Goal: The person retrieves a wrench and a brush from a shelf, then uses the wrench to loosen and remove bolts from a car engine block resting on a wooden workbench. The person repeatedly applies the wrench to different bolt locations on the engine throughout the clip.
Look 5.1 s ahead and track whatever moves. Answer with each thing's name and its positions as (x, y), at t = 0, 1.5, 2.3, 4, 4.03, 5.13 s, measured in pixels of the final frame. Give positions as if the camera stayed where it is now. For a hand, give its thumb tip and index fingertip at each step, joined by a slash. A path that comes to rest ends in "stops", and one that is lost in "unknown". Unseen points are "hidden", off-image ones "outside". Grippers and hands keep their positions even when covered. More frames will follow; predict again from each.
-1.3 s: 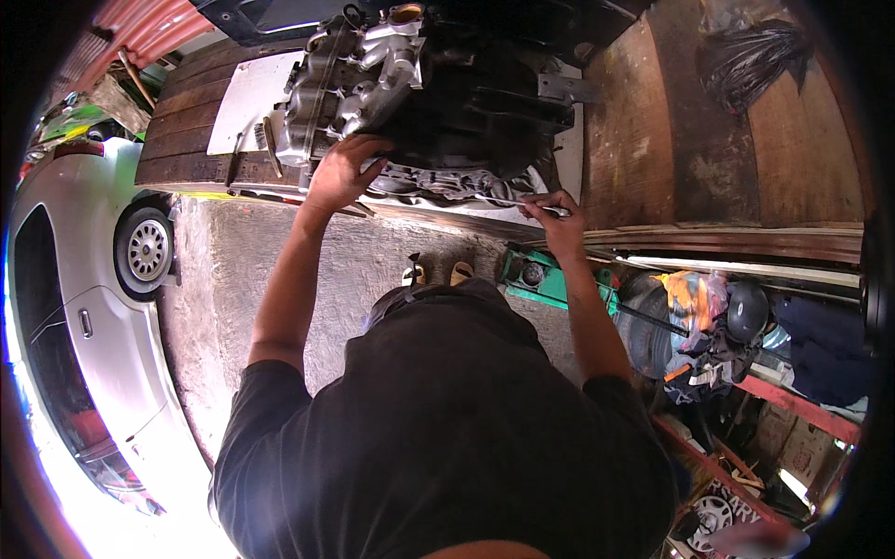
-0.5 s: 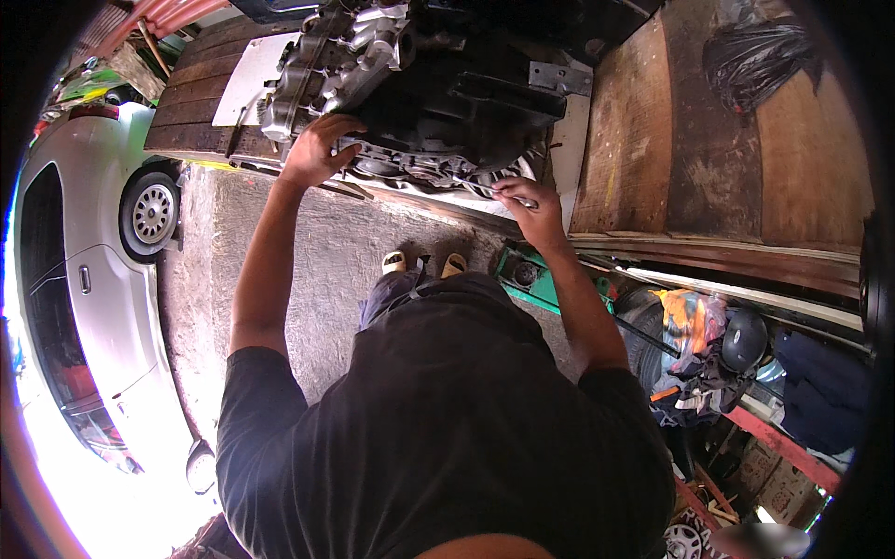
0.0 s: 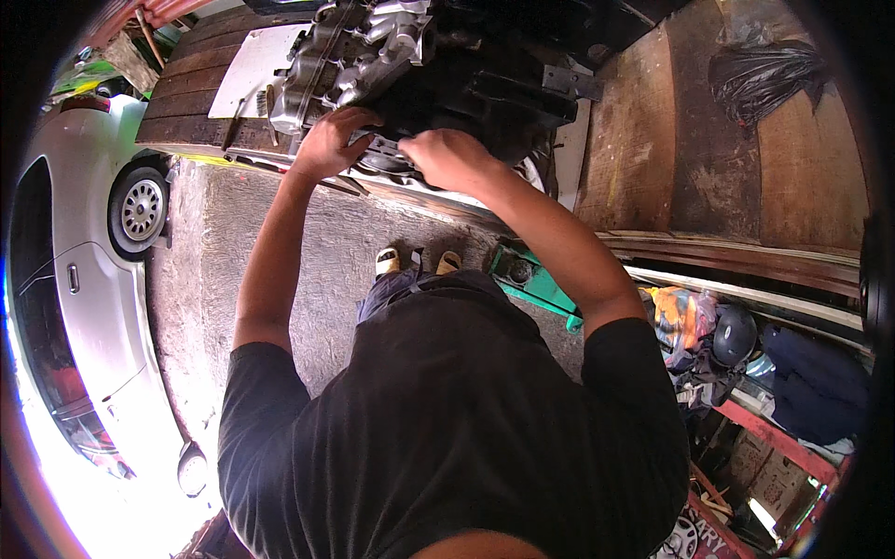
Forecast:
silver metal wrench: hidden (505, 190) (446, 191) (451, 168) (446, 165) (516, 194)
left hand: (370, 135)/(377, 118) (381, 151)/(387, 135) (376, 142)/(397, 125) (384, 156)/(391, 125) stops
right hand: (423, 162)/(416, 156) (513, 197)/(513, 189) (449, 203)/(451, 193) (453, 176)/(457, 164) (447, 172)/(452, 159) (532, 200)/(536, 198)

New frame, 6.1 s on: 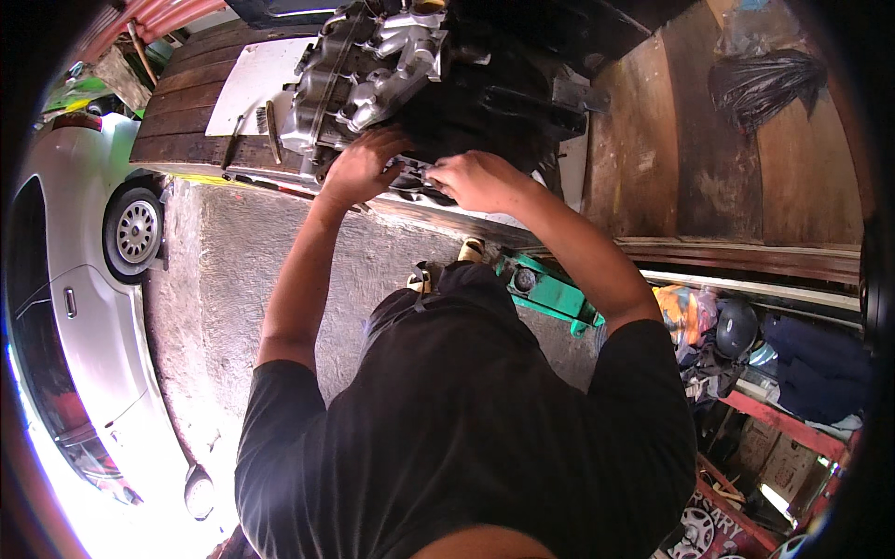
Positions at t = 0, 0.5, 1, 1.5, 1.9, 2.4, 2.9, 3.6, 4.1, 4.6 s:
silver metal wrench: (431, 179) (529, 220) (525, 212) (525, 206) (527, 202) (506, 193) (457, 176) (527, 204) (527, 206) (485, 186)
right hand: (446, 190)/(435, 181) (550, 219)/(548, 212) (537, 221)/(534, 217) (536, 216)/(533, 212) (540, 210)/(536, 208) (514, 199)/(508, 194) (464, 182)/(457, 171) (541, 210)/(541, 207) (543, 213)/(542, 208) (487, 193)/(481, 183)

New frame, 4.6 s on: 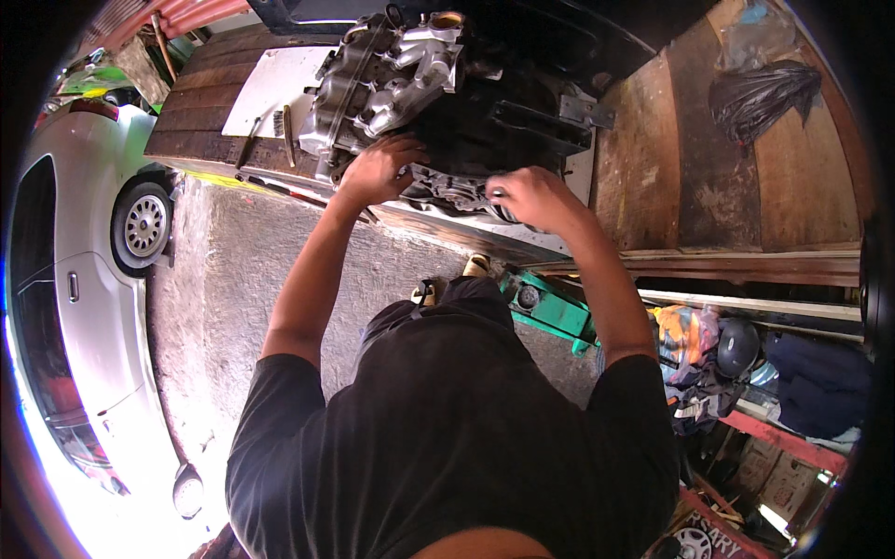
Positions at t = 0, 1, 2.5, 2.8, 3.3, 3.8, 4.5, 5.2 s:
silver metal wrench: (494, 196) (533, 223) (458, 193) (503, 209) (507, 226) (520, 235) (524, 222) (457, 181)
right hand: (496, 203)/(491, 193) (547, 229)/(545, 225) (474, 200)/(468, 196) (511, 215)/(504, 209) (524, 235)/(518, 228) (533, 240)/(530, 235) (535, 235)/(533, 232) (467, 189)/(462, 184)

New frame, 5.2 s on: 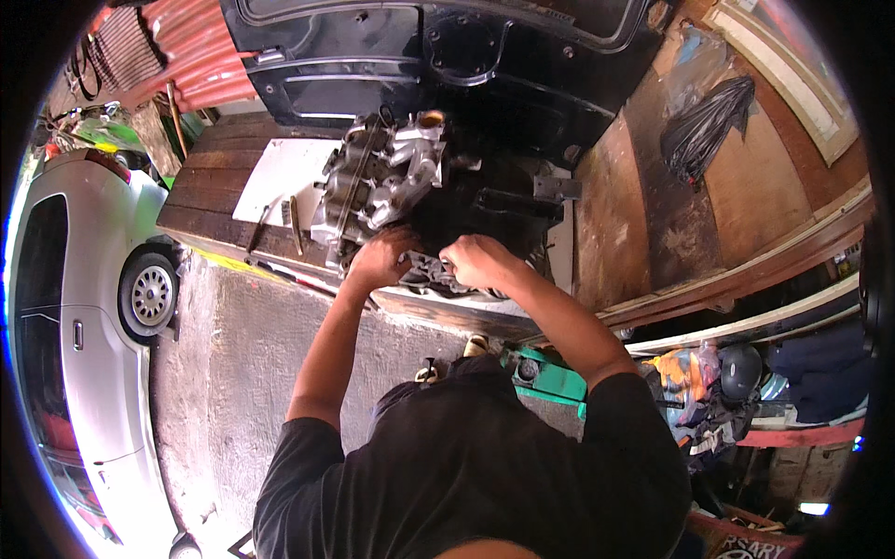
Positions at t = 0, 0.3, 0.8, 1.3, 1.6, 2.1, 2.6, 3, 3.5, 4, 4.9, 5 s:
silver metal wrench: (449, 266) (486, 274) (519, 299) (517, 297) (518, 286) (445, 270) (521, 284) (517, 298) (519, 293) (521, 290) (505, 275) (525, 278)
right hand: (458, 272)/(453, 268) (487, 278)/(483, 274) (529, 307)/(528, 305) (528, 306)/(526, 303) (530, 294)/(525, 290) (460, 274)/(453, 269) (531, 288)/(530, 284) (525, 306)/(525, 305) (531, 304)/(530, 300) (535, 296)/(534, 294) (513, 264)/(511, 265) (546, 271)/(541, 272)

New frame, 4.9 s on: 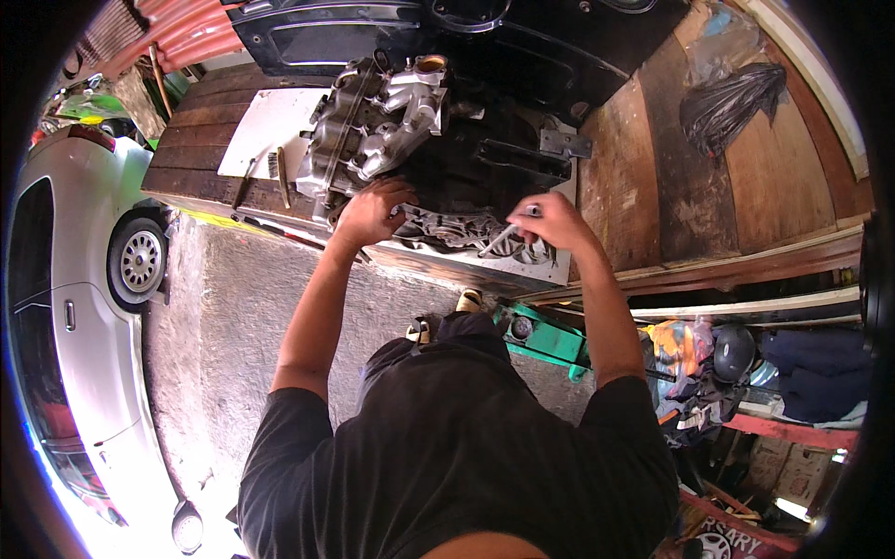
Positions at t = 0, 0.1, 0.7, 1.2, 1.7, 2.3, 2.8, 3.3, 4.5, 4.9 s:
silver metal wrench: (506, 232) (528, 237) (516, 244) (516, 256) (513, 249) (513, 251) (482, 233) (514, 255) (506, 254) (503, 235)
right hand: (516, 221)/(513, 222) (550, 231)/(546, 232) (521, 270)/(514, 260) (516, 260)/(528, 260) (517, 258)/(530, 255) (519, 254)/(532, 253) (498, 238)/(497, 237) (518, 262)/(522, 253) (510, 257)/(517, 259) (513, 238)/(520, 240)

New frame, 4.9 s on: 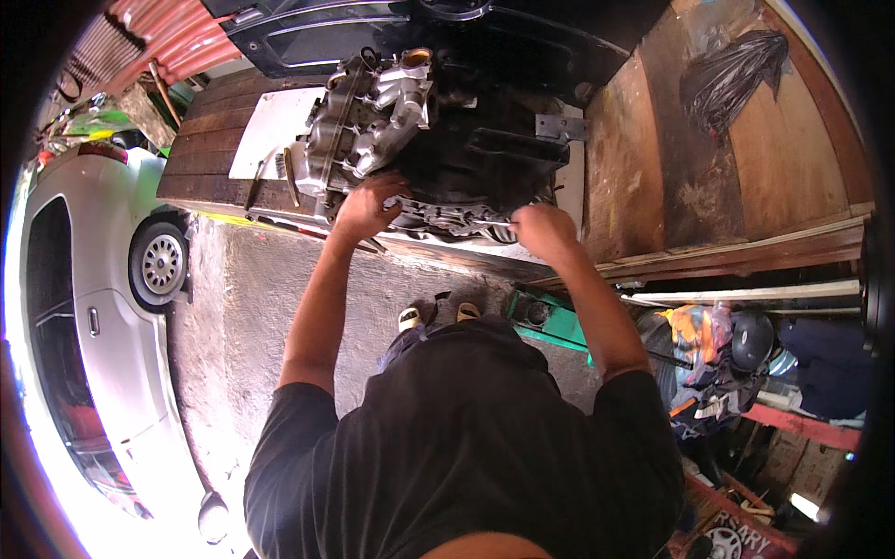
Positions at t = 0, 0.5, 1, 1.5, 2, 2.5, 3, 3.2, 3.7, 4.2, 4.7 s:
silver metal wrench: (505, 224) (506, 255) (507, 246) (508, 235) (492, 226) (500, 250) (501, 241) (501, 242) (503, 242) (492, 225) (512, 232)
right hand: (515, 227)/(523, 228) (508, 263)/(512, 262) (508, 249)/(515, 246) (513, 238)/(521, 239) (509, 229)/(512, 230) (506, 258)/(506, 256) (503, 250)/(508, 246) (504, 249)/(509, 245) (507, 248)/(513, 245) (509, 228)/(515, 226) (523, 237)/(528, 234)

